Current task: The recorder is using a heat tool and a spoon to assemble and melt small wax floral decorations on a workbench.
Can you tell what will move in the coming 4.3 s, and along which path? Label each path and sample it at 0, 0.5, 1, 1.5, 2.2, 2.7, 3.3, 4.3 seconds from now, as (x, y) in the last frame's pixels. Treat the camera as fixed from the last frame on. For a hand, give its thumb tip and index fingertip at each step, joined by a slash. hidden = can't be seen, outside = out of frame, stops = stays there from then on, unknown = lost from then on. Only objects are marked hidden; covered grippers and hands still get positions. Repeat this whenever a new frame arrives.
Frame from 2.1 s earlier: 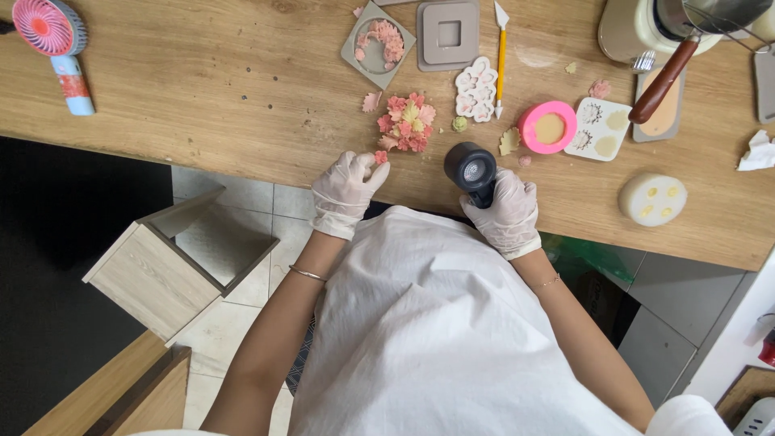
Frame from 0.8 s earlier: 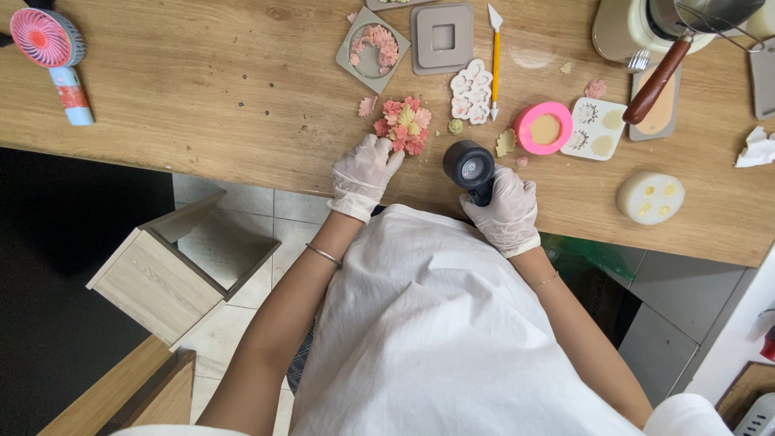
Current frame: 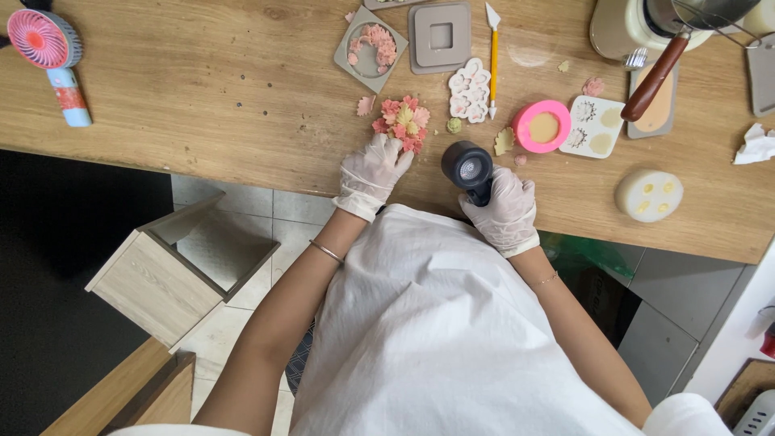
left hand: (410, 153)/(393, 153) (409, 153)/(391, 152) (409, 154)/(391, 155) (405, 154)/(392, 153) (401, 154)/(391, 153) (400, 152)/(388, 152) (399, 150)/(387, 152) (394, 172)/(369, 143)

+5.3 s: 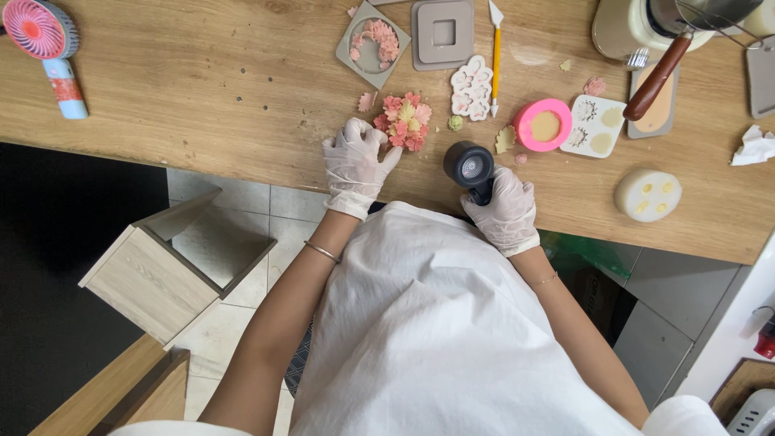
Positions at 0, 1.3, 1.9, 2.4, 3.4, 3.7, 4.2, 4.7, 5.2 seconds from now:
black handheld fan-like tool: (475, 177) (474, 176) (476, 176) (478, 174) (478, 176) (477, 176) (477, 177) (481, 176) (498, 178)
left hand: (399, 151)/(381, 143) (402, 152)/(384, 143) (384, 166)/(369, 153) (415, 138)/(397, 127) (396, 160)/(382, 144) (398, 158)/(382, 143) (398, 156)/(382, 142) (391, 163)/(374, 144) (381, 157)/(359, 141)
right hand: (465, 200)/(485, 176) (465, 200)/(485, 176) (466, 199)/(486, 174) (467, 198)/(488, 173) (468, 198)/(488, 175) (467, 198)/(489, 177) (469, 199)/(490, 179) (471, 198)/(491, 177) (490, 198)/(505, 176)

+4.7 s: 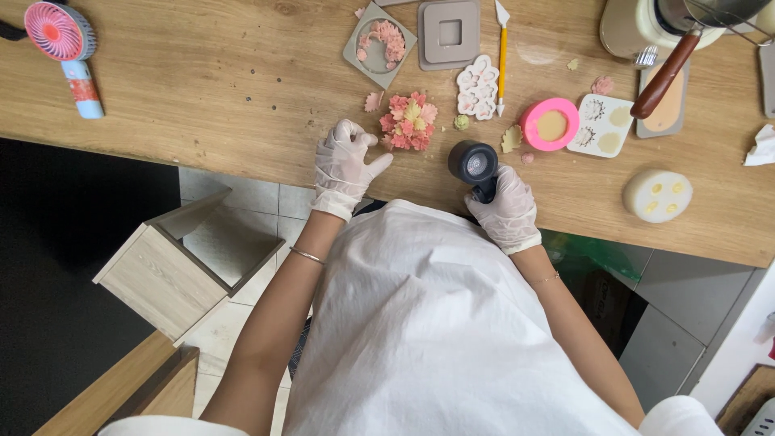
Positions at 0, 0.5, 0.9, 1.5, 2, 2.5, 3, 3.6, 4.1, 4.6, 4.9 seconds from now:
black handheld fan-like tool: (478, 174) (496, 177) (514, 183) (512, 181) (519, 167) (478, 162) (476, 162) (488, 181) stops
left hand: (389, 162)/(372, 143) (379, 155)/(358, 140) (337, 131)/(350, 144) (359, 139)/(356, 152) (359, 141)/(353, 145) (409, 161)/(380, 139) (405, 154)/(382, 133) (405, 153)/(383, 138) (402, 150)/(384, 141) (401, 153)/(383, 143) (399, 154)/(380, 147)
right hand: (468, 196)/(489, 176) (488, 197)/(503, 175) (507, 202)/(517, 181) (504, 204)/(513, 181) (500, 186)/(517, 158) (470, 178)/(484, 149) (467, 181)/(485, 158) (485, 205)/(491, 187) (482, 211)/(488, 179) (486, 209)/(497, 178) (487, 194)/(487, 174)

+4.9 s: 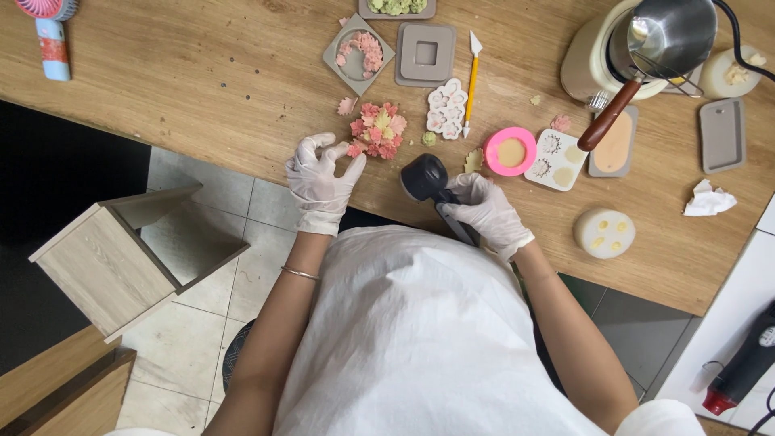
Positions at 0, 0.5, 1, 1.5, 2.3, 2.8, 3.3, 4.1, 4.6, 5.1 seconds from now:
black handheld fan-like tool: (441, 196) (434, 192) (410, 177) stops
small coral-pink wax flower: (356, 149) (354, 148) (357, 149) (336, 157) (371, 182) stops
pale yellow wax leaf: (473, 161) (473, 161) (473, 161) (473, 161) (473, 154) (468, 164) (417, 173) (356, 169) (360, 172) (351, 148)
left hand: (363, 160)/(345, 150) (361, 160)/(341, 153) (364, 160)/(346, 152) (347, 166)/(330, 160) (376, 197)/(363, 177) (363, 186)/(355, 174) (386, 193)/(386, 169) (346, 180)/(345, 174) (353, 183)/(348, 176) (338, 146)/(342, 143)
right hand: (444, 207)/(446, 189) (444, 203)/(442, 189) (647, 136)/(680, 133) (686, 78)/(706, 70) (481, 183)/(473, 149) (481, 173)/(478, 144) (421, 179)/(416, 176) (416, 188)/(409, 185) stops

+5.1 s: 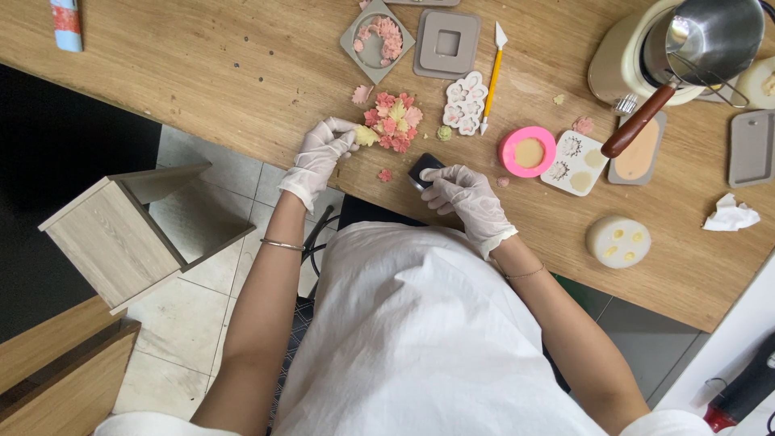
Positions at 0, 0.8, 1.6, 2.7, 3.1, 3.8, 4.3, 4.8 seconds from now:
left hand: (353, 133)/(357, 130) (360, 141)/(357, 132) (370, 159)/(365, 152) (377, 158)/(365, 158) stops

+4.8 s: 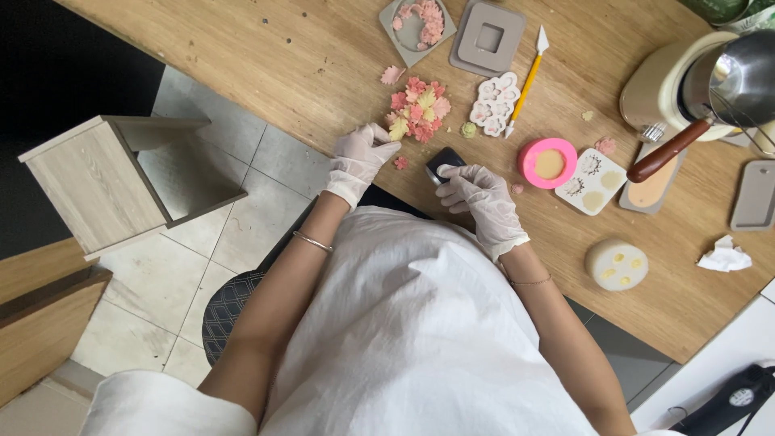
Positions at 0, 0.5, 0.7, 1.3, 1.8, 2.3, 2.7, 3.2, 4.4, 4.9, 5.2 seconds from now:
black handheld fan-like tool: (444, 165) (444, 165) (444, 165) (444, 165) (444, 165) (444, 165) (444, 165) (460, 180) stops
small coral-pink wax flower: (400, 162) (400, 162) (400, 162) (400, 162) (400, 162) (400, 162) (400, 162) (400, 162) (399, 124) (399, 120) (391, 118)
pale yellow wax leaf: (397, 127) (398, 128) (398, 127) (397, 128) (398, 130) (397, 129) (350, 102) (344, 99) stops
left hand: (398, 146)/(385, 141) (399, 146)/(386, 141) (398, 145)/(385, 141) (399, 146)/(386, 143) (400, 146)/(386, 142) (398, 146)/(385, 142) (350, 115)/(344, 112) (385, 148)/(365, 124) (408, 135)/(393, 120) (412, 136)/(389, 112) (396, 154)/(369, 118)
right hand: (455, 177)/(445, 176) (476, 169)/(468, 170) (471, 173)/(463, 171) (460, 177)/(452, 176) (462, 177)/(453, 176) (463, 178)/(454, 176) (480, 176)/(476, 169) (460, 194)/(474, 168) (453, 200)/(465, 168) (452, 200)/(465, 167) (451, 205)/(469, 164)

